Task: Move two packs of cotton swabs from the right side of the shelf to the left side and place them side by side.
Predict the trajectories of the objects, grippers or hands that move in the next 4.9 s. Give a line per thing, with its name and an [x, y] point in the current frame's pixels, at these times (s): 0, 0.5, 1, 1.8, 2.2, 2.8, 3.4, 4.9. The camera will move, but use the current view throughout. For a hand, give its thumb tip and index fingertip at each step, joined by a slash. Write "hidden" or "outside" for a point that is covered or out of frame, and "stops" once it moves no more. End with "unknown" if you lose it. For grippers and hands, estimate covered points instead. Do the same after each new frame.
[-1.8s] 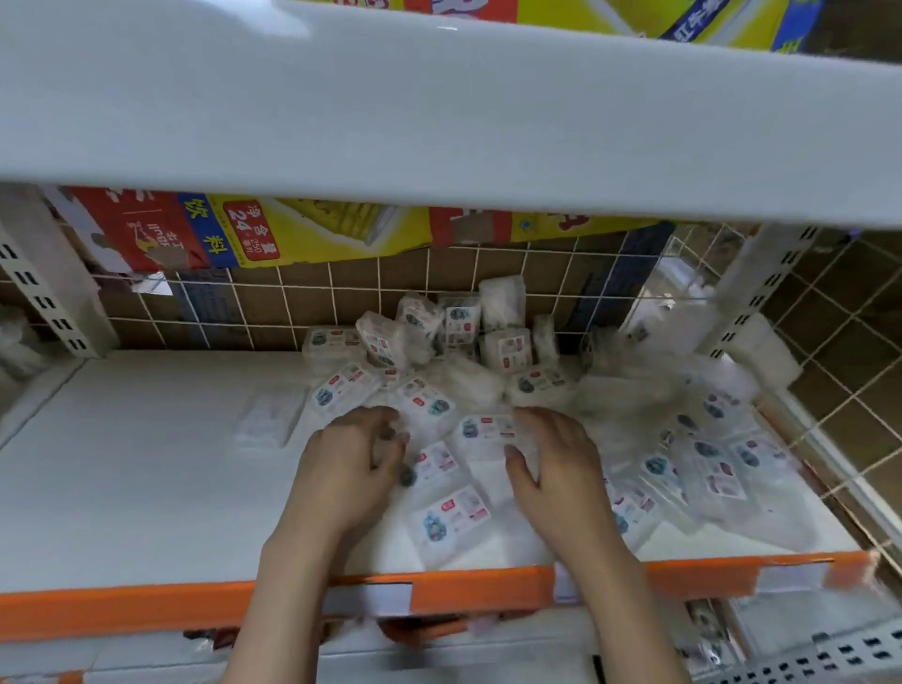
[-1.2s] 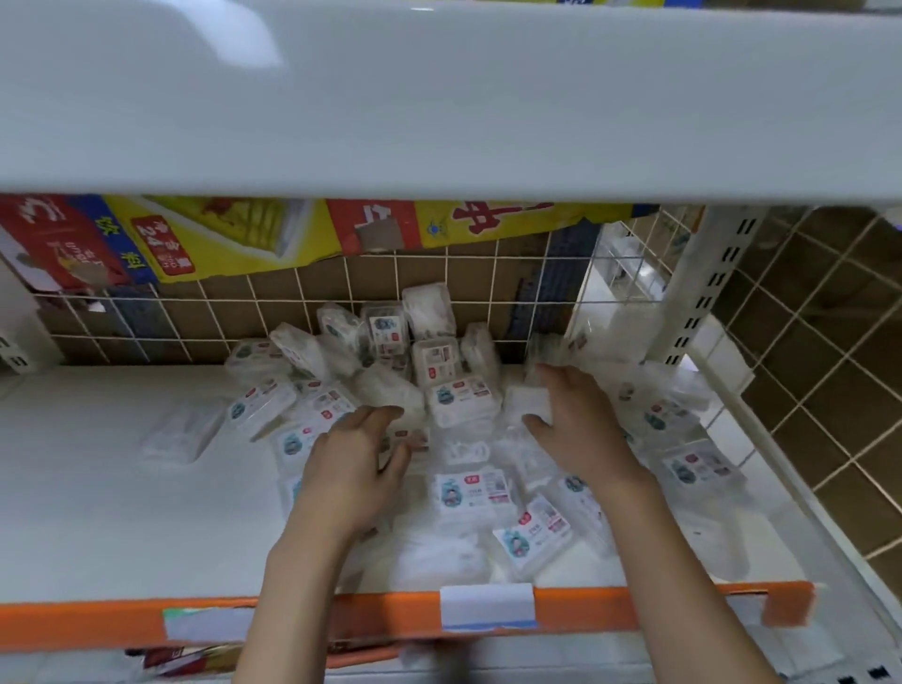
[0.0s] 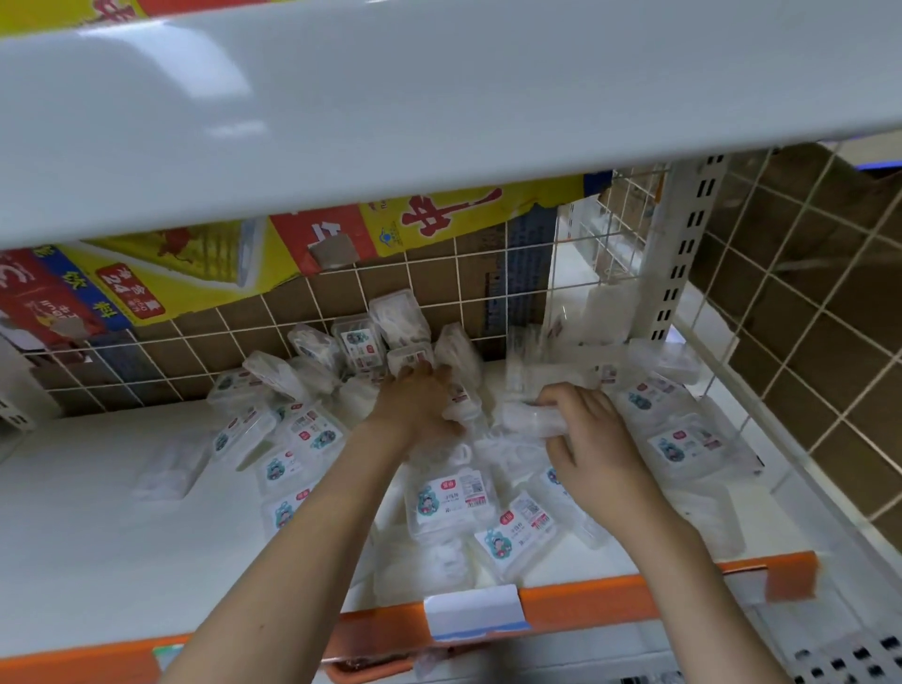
clear plastic box of cotton swabs: [462, 402] [395, 412] [151, 482] outside outside outside outside outside
clear plastic box of cotton swabs: [533, 419] [477, 419] [235, 480] [64, 529] [37, 509] outside outside outside
left hand: [462, 428]/[449, 370] [403, 443]/[379, 370] [125, 525]/[109, 457] outside outside outside outside outside
right hand: [557, 437]/[537, 403] [503, 445]/[484, 404] [255, 506]/[222, 469] [52, 558]/[41, 530] [16, 554]/[17, 471] outside outside outside

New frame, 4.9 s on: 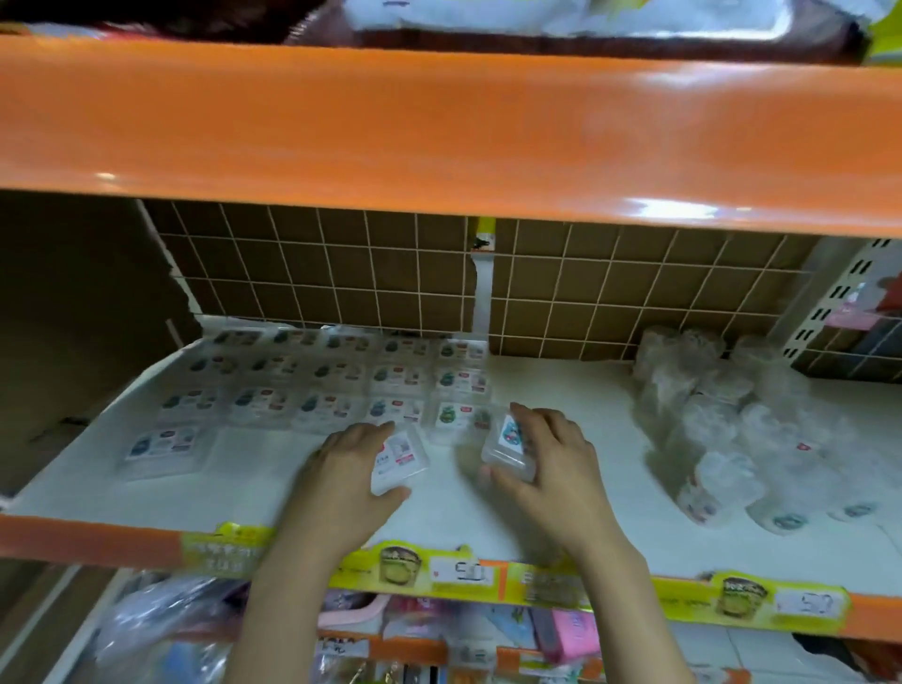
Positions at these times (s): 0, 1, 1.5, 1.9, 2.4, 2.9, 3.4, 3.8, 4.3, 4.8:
clear plastic box of cotton swabs: [399, 457] [269, 443] [241, 443] [255, 444] [239, 443] [239, 443] [239, 443] hidden hidden hidden
clear plastic box of cotton swabs: [510, 443] [357, 449] [311, 445] [297, 449] [309, 452] [322, 456] [322, 456] [322, 456] hidden hidden
left hand: [408, 483]/[392, 415] [253, 448]/[274, 399] [207, 429]/[216, 392] [242, 425]/[240, 390] [354, 413]/[354, 381] [594, 475]/[579, 433] [638, 464]/[610, 428] [648, 426]/[624, 393] outside/[851, 456] outside/[857, 454]
right hand: [491, 464]/[507, 403] [312, 470]/[356, 420] [273, 466]/[304, 415] [250, 480]/[302, 405] [406, 458]/[431, 419] [649, 499]/[648, 458] [702, 494]/[701, 455] [786, 476]/[771, 440] outside outside

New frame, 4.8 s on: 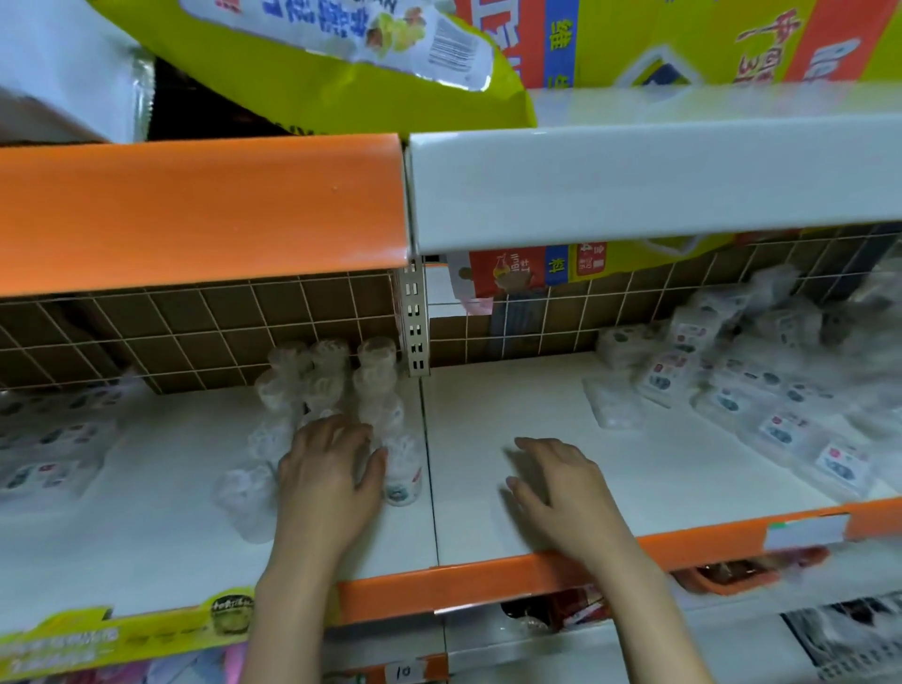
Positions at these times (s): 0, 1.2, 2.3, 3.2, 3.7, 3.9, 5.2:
clear plastic box of cotton swabs: [771, 286] [771, 286] [767, 289] outside outside outside [678, 396]
clear plastic box of cotton swabs: hidden [733, 308] [733, 308] [749, 303] [725, 315] [756, 302] [569, 402]
left hand: [378, 452]/[368, 445] [682, 447]/[628, 436] [808, 425]/[750, 421] [787, 310]/[772, 275] [744, 321]/[740, 296] [768, 309]/[769, 289] [603, 423]/[553, 384]
right hand: [507, 472]/[509, 432] [754, 454]/[716, 419] [777, 304]/[769, 259] outside outside outside [698, 419]/[687, 371]

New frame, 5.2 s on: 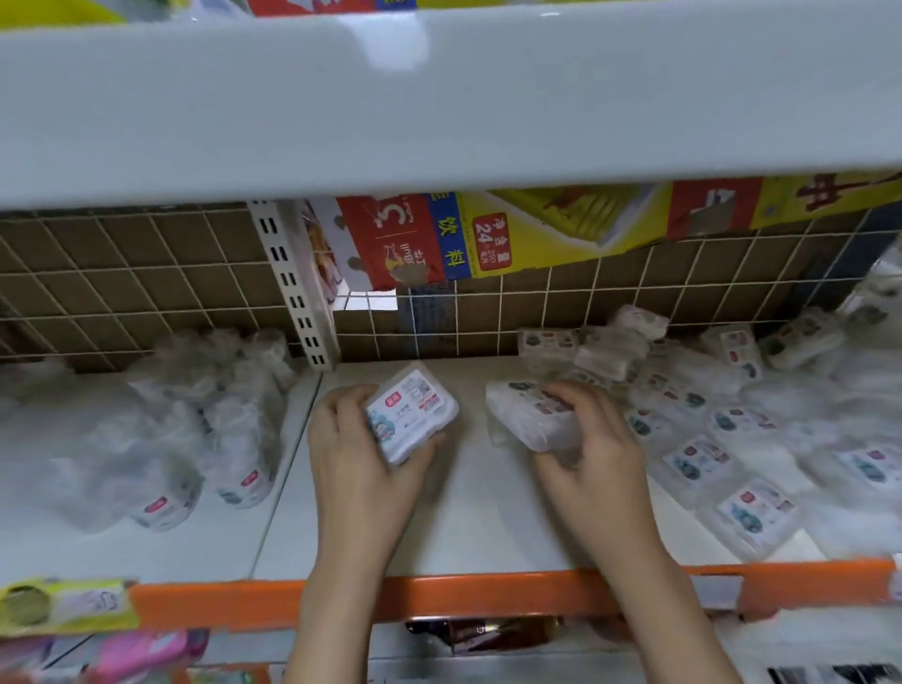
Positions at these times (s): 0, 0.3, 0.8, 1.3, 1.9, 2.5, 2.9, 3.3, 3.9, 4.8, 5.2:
clear plastic box of cotton swabs: [533, 415] [500, 395] [192, 403] outside outside outside outside outside outside hidden hidden
clear plastic box of cotton swabs: [410, 412] [379, 400] [184, 408] [40, 430] outside outside outside outside stops
left hand: [436, 439]/[380, 391] [406, 423]/[342, 359] [138, 431]/[109, 368] outside outside outside outside outside outside outside [23, 486]/[82, 462]
right hand: [541, 444]/[540, 386] [516, 427]/[512, 381] [263, 422]/[284, 388] [96, 441]/[80, 397] outside outside outside outside outside outside [159, 498]/[206, 461]

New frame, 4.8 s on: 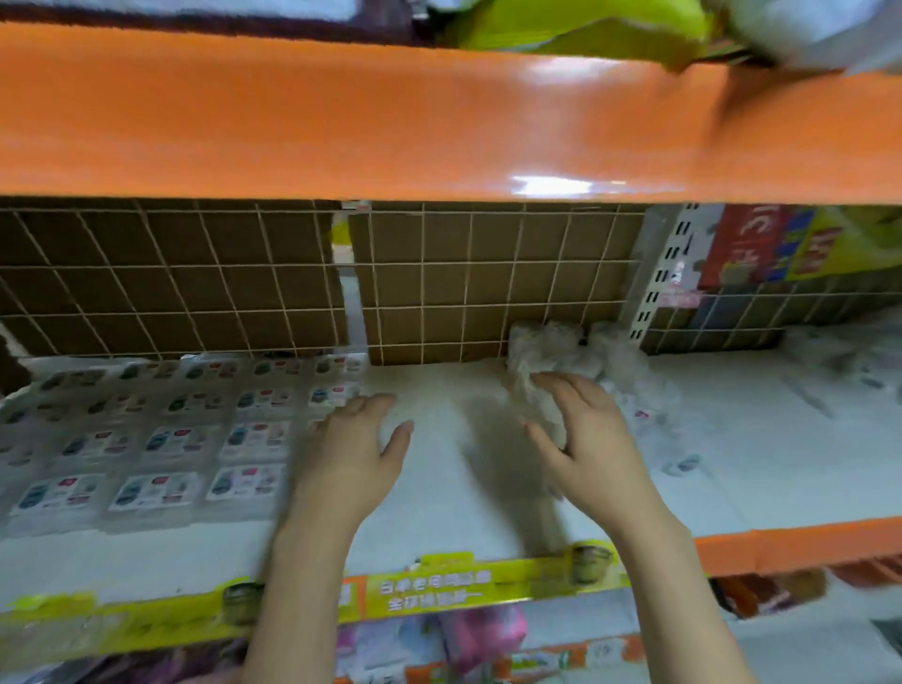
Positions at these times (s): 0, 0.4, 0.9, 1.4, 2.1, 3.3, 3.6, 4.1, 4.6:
left hand: [406, 417]/[394, 393] [653, 445]/[613, 432] [669, 411]/[635, 420] [760, 408]/[726, 402] [885, 467]/[838, 457] outside outside outside outside
right hand: [525, 420]/[529, 387] [740, 456]/[726, 428] [754, 445]/[732, 418] [836, 440]/[818, 410] outside outside outside outside outside

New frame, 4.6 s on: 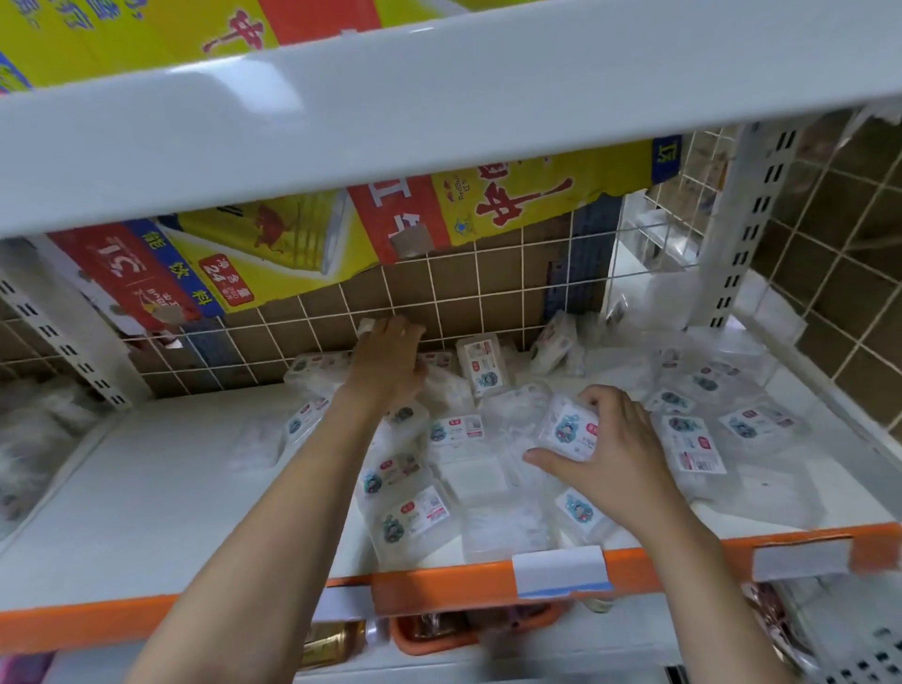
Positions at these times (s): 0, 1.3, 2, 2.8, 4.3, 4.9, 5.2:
clear plastic box of cotton swabs: [569, 429] [384, 442] [83, 507] [66, 498] outside outside outside
clear plastic box of cotton swabs: [372, 329] [291, 461] [101, 481] [0, 488] outside outside outside
left hand: [421, 356]/[420, 324] [287, 483]/[246, 430] [78, 495]/[74, 467] outside outside outside outside
right hand: [528, 457]/[579, 398] [368, 473]/[411, 404] [116, 531]/[207, 456] [109, 529]/[169, 453] outside outside outside

